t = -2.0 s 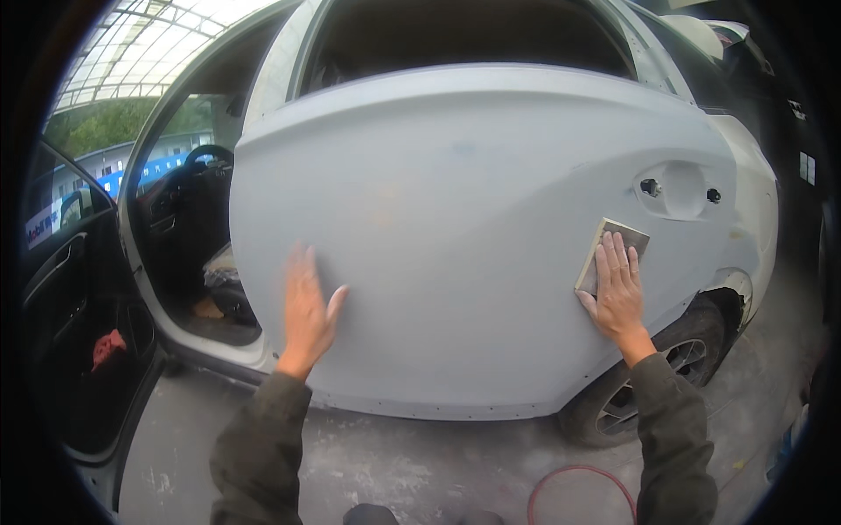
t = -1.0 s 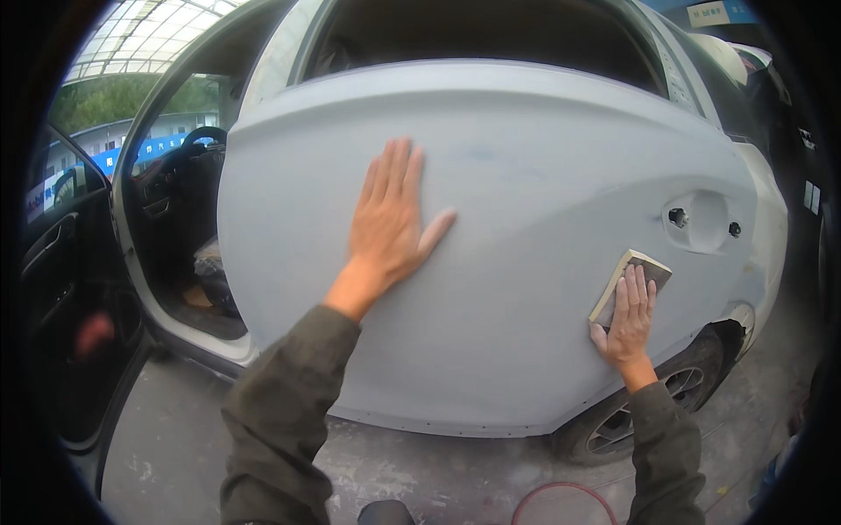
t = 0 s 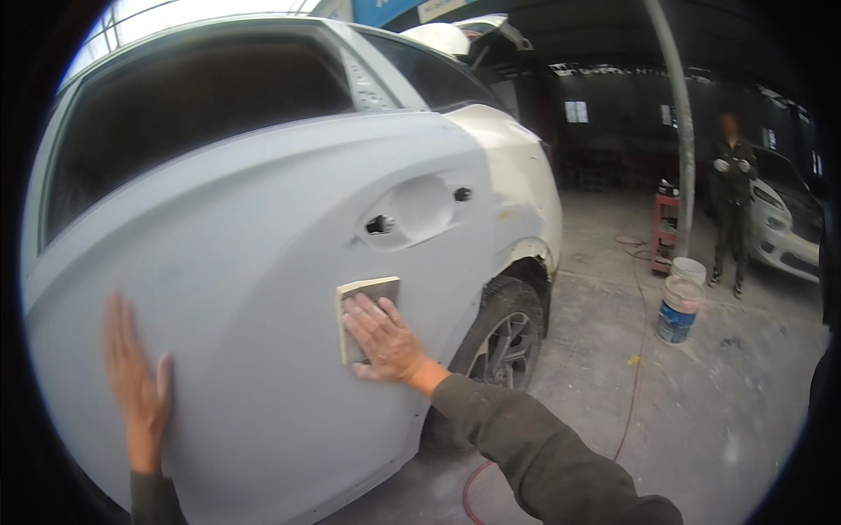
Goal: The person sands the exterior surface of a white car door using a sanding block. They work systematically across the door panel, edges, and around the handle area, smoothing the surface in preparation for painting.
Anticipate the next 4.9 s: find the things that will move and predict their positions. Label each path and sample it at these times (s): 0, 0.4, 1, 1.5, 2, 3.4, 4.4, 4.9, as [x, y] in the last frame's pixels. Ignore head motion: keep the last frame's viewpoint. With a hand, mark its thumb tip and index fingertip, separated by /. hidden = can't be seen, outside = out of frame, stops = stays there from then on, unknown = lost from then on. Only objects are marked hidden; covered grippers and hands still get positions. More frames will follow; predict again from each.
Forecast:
gray and yellow sanding sponge: [369, 319] [358, 320] [377, 315] [379, 312] [380, 310] [114, 398] [280, 189] [100, 453]
left hand: [157, 352]/[125, 305] [147, 400]/[110, 364] [177, 420]/[125, 382] [177, 344]/[125, 299] [211, 407]/[158, 370] [108, 458]/[99, 462] [125, 482]/[119, 483] [128, 496]/[124, 497]
right hand: [351, 362]/[344, 315] [347, 363]/[337, 315] [363, 352]/[358, 310] [370, 349]/[364, 307] [373, 346]/[364, 305] [130, 464]/[93, 400] [234, 230]/[256, 176] unknown

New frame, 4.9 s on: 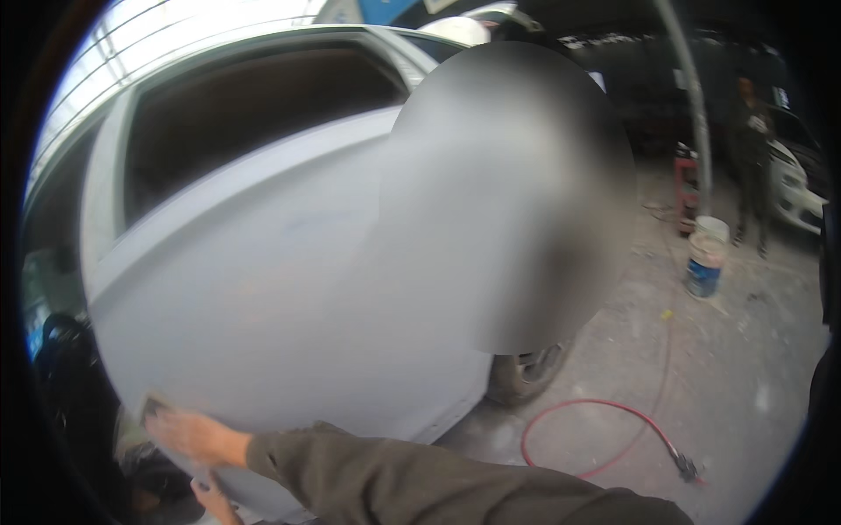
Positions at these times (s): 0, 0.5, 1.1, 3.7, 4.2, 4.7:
gray and yellow sanding sponge: [162, 419] [440, 245] [467, 235] [511, 231] [516, 210] [460, 303]
left hand: [180, 472]/[173, 475] [217, 429]/[178, 413] [297, 315]/[282, 269] unknown
right hand: [168, 459]/[129, 425] [391, 277]/[420, 237] [432, 254]/[467, 222] [473, 255]/[506, 231] [499, 213]/[524, 200] [441, 324]/[459, 283]

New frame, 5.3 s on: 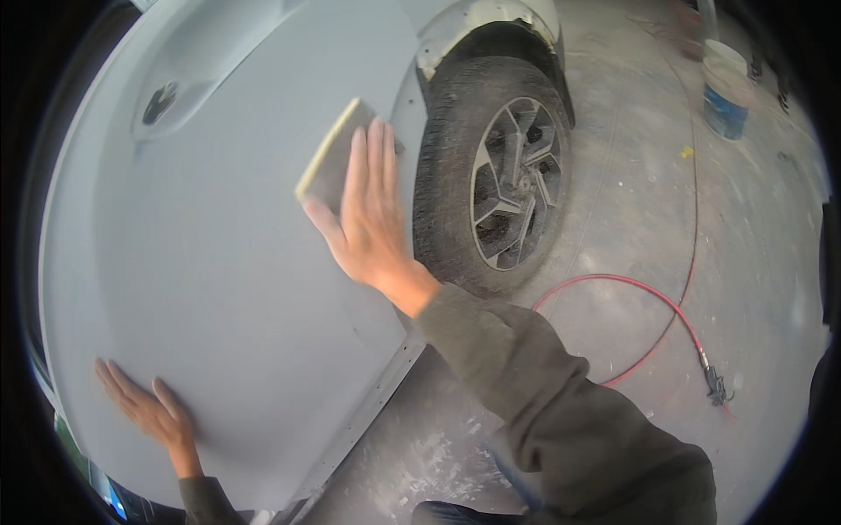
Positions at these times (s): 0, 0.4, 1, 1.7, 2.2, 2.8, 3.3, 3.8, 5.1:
gray and yellow sanding sponge: [347, 160] [381, 273] [403, 79] [410, 92] [429, 335] [430, 342] [398, 328] [424, 89] [377, 282]
right hand: [310, 221]/[368, 141] [356, 296]/[392, 238] [363, 101]/[425, 62] [362, 138]/[425, 85] [401, 353]/[428, 310] [411, 357]/[434, 327] [374, 351]/[413, 319] [409, 97]/[393, 89] [358, 342]/[370, 286]

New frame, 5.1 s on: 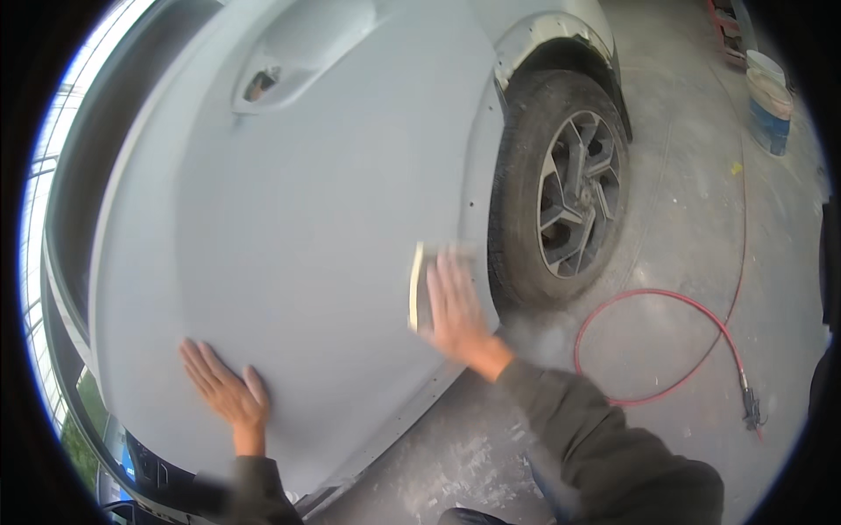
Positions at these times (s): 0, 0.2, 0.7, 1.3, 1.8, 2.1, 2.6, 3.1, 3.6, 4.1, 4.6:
gray and yellow sanding sponge: [438, 286] [387, 187] [347, 137] [386, 91] [333, 163] [213, 176] [250, 200] [407, 61] [470, 140] [498, 81] [455, 50]
left hand: [233, 362]/[189, 337] [247, 375]/[204, 351] unknown
right hand: [414, 342]/[432, 289] [347, 248]/[363, 182] [322, 193]/[325, 117] [350, 138]/[384, 71] [303, 217]/[315, 146] [188, 209]/[226, 145] [240, 245]/[277, 158] [377, 84]/[420, 40] [474, 130]/[487, 130] [499, 70]/[493, 73] [436, 43]/[445, 52]

